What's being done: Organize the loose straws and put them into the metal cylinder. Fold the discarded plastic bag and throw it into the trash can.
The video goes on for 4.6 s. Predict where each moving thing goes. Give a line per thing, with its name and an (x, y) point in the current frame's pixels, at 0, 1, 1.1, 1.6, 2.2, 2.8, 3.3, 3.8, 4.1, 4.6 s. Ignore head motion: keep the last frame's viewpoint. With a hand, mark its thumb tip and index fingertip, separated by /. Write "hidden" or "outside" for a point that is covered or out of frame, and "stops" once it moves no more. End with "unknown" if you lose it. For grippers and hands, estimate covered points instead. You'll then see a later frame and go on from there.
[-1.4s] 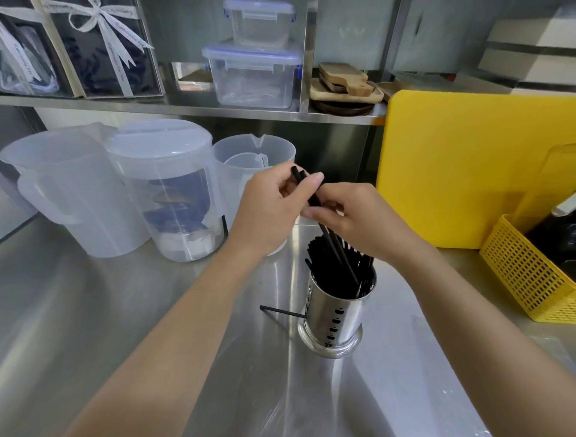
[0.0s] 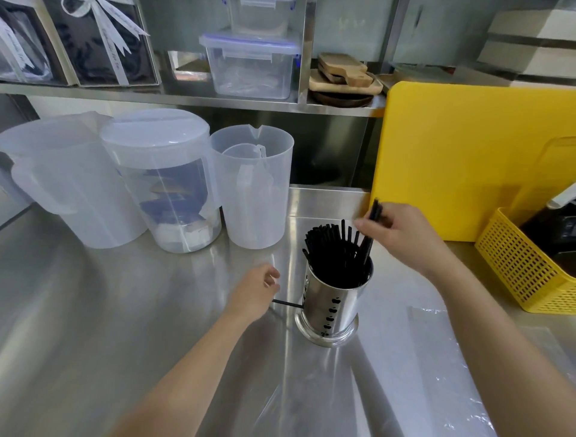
single black straw: (287, 304) (263, 301) (241, 292) (250, 201) (353, 206) hidden hidden hidden hidden hidden
clear plastic bag: (455, 374) (455, 374) (455, 374) (455, 374) (455, 374) (455, 374) (455, 374) outside outside outside
left hand: (277, 285)/(280, 279) (242, 296)/(241, 294) (220, 295)/(219, 295) (249, 229)/(250, 224) (350, 236)/(351, 231) (365, 225)/(360, 218) (478, 357)/(455, 312) (471, 406)/(420, 343) (460, 389)/(453, 393) (430, 387)/(428, 370)
right hand: (353, 219)/(363, 232) (321, 298)/(336, 298) (323, 296)/(339, 296) (316, 261)/(321, 258) (340, 193)/(353, 213) (386, 240)/(393, 237) (530, 360)/(542, 323) outside outside outside

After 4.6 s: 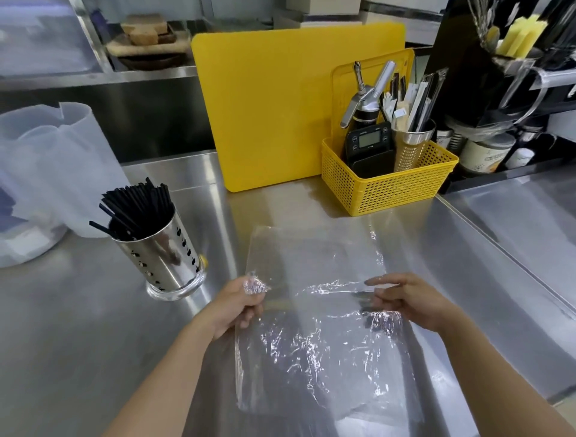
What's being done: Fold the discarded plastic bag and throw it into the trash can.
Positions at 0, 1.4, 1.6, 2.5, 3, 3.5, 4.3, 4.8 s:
clear plastic bag: (320, 320) (317, 321) (318, 332) (340, 395) outside outside outside outside
left hand: (263, 297)/(264, 285) (265, 275)/(279, 289) (298, 312)/(287, 305) (270, 314)/(280, 312) (270, 366)/(262, 356) (247, 423)/(255, 414) (532, 422)/(535, 422) outside
right hand: (376, 295)/(366, 288) (348, 277)/(349, 272) (345, 282)/(349, 281) (374, 307)/(362, 309) (352, 347)/(345, 340) (367, 428)/(363, 436) outside outside

